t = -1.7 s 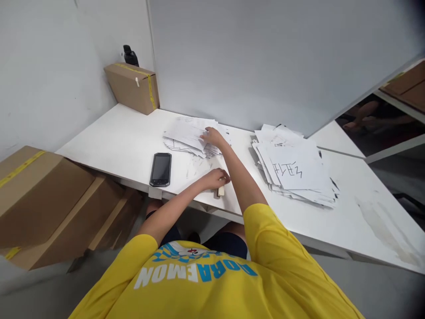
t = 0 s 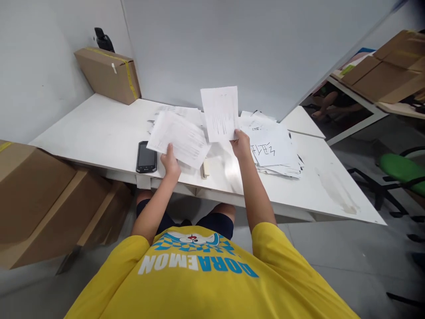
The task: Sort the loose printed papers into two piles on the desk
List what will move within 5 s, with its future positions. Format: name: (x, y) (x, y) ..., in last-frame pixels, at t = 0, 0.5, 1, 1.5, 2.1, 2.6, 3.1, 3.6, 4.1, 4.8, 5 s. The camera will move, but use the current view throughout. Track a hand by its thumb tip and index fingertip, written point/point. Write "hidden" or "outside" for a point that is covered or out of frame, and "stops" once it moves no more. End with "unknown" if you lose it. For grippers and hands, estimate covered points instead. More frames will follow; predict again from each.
printed text sheets: (178, 140) (159, 180) (167, 174) (225, 160) (266, 174) (259, 170) (234, 196) (229, 194) (232, 192) (277, 145) (272, 141)
printed form with lines of text: (220, 113) (192, 106) (182, 126) stops
left hand: (170, 144)/(169, 144) (151, 183)/(149, 180) (152, 173)/(160, 168) (193, 170)/(190, 161) (244, 171)/(238, 157) (242, 169)/(233, 155) (220, 153)/(219, 146) (216, 165)/(219, 162) (217, 169)/(219, 165) (213, 165)/(216, 162) (212, 166)/(216, 164)
right hand: (234, 128)/(232, 130) (198, 118)/(196, 118) (192, 190)/(193, 182) (245, 176)/(245, 174) (281, 185)/(283, 183) (277, 181)/(278, 181) (251, 204)/(253, 196) (251, 206)/(258, 195) (254, 202)/(257, 192) (281, 161)/(287, 159) (274, 153)/(278, 155)

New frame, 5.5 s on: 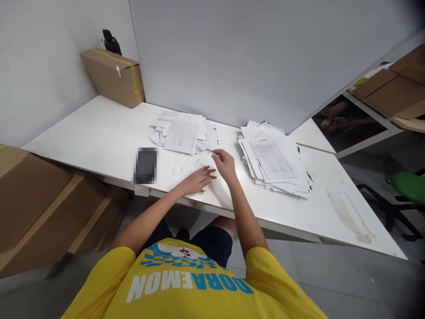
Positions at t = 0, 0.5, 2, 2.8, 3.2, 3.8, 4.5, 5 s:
printed form with lines of text: (181, 136) hidden (273, 153) (256, 216) (257, 217) (247, 211) (221, 165) (224, 160)
printed table sheet with oval stamp: hidden hidden (252, 131) (235, 192) (231, 196) (235, 211) (242, 233) (211, 225)
left hand: (213, 179)/(217, 179) (212, 182)/(213, 178) (211, 178)/(213, 173) (236, 206)/(234, 210) (226, 210)/(223, 214) (232, 213)/(231, 210) (227, 228)/(224, 234) (199, 231)/(202, 234)

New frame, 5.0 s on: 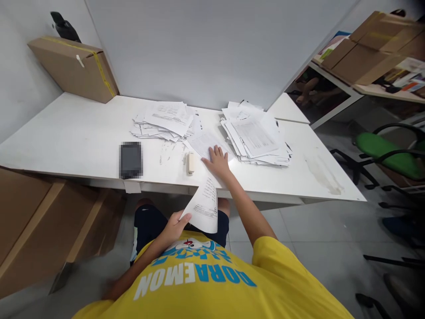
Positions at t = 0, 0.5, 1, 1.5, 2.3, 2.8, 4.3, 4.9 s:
printed form with lines of text: (209, 145) (217, 150) stops
printed table sheet with oval stamp: (203, 206) (207, 197) (212, 194) (217, 190) stops
left hand: (192, 213)/(197, 217) (171, 200)/(174, 201) (193, 206)/(191, 202) (186, 180)/(185, 169) (204, 160)/(205, 153) (201, 156)/(203, 154) (202, 159)/(205, 155) (200, 160)/(205, 156)
right hand: (202, 158)/(208, 148) (247, 194)/(218, 187) (240, 204)/(229, 200) (237, 199)/(233, 194) (234, 197)/(229, 191) (237, 198)/(233, 193) (236, 202)/(234, 196) (238, 202)/(235, 197)

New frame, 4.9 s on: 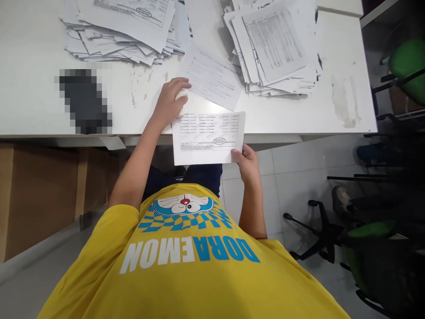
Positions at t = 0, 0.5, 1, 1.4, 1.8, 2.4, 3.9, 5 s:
printed form with lines of text: (211, 77) (211, 77) (211, 77) (209, 90) (219, 111) (234, 143) (213, 145) (280, 47)
printed table sheet with oval stamp: (209, 138) (288, 42) (289, 40) (289, 40) (289, 40) (289, 40) (289, 40) hidden
left hand: (185, 98)/(192, 90) (179, 103)/(189, 89) (179, 104)/(188, 91) (178, 100)/(187, 88) (187, 105)/(194, 92) (180, 102)/(188, 93) (182, 104)/(193, 101) (179, 99)/(187, 98)
right hand: (233, 148)/(230, 143) (300, 73)/(291, 70) unknown

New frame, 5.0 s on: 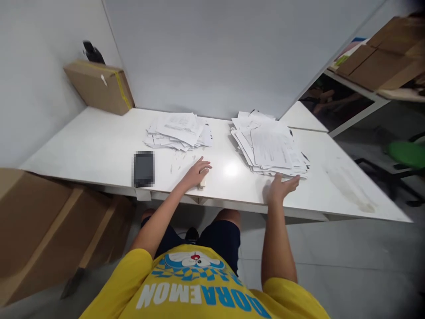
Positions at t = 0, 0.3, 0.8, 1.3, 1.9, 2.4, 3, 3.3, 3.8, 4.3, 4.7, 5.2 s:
printed table sheet with oval stamp: (179, 128) (179, 128) (179, 128) (183, 122) (201, 148) (206, 153) (228, 134) (225, 144) (216, 146) (219, 150) stops
left hand: (207, 168)/(212, 168) (193, 154)/(196, 145) (190, 140)/(190, 134) (187, 138)/(190, 139) (208, 155)/(200, 158) (206, 169)/(200, 167) (194, 146)/(191, 134) (197, 147)/(189, 132) (196, 147)/(194, 144) (198, 146)/(194, 140) (199, 149)/(195, 138) (196, 145)/(195, 143)
right hand: (277, 171)/(296, 172) (274, 167)/(288, 169) (274, 169)/(287, 167) (274, 170)/(288, 167) (252, 170)/(249, 165) (217, 157)/(217, 154) (244, 140)/(239, 132) (238, 147)/(234, 144) (232, 154)/(233, 150) (234, 156)/(235, 151) stops

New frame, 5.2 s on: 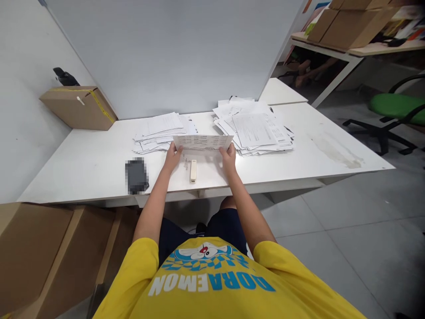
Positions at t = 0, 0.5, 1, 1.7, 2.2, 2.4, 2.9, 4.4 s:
printed table sheet with oval stamp: (202, 146) (207, 147) (224, 197) (226, 197) (225, 192) (224, 191) (228, 191) (220, 192)
left hand: (182, 145)/(182, 143) (180, 147)/(180, 149) (199, 163)/(197, 163) (200, 161)/(204, 159) (198, 155)/(202, 153) (203, 163)/(203, 156) (202, 165)/(204, 160) (201, 164)/(204, 159)
right hand: (220, 148)/(222, 144) (223, 151)/(224, 147) (244, 194)/(240, 189) (246, 194)/(242, 189) (246, 191)/(242, 187) (245, 189)/(241, 186) (249, 189)/(244, 186) (241, 189)/(239, 186)

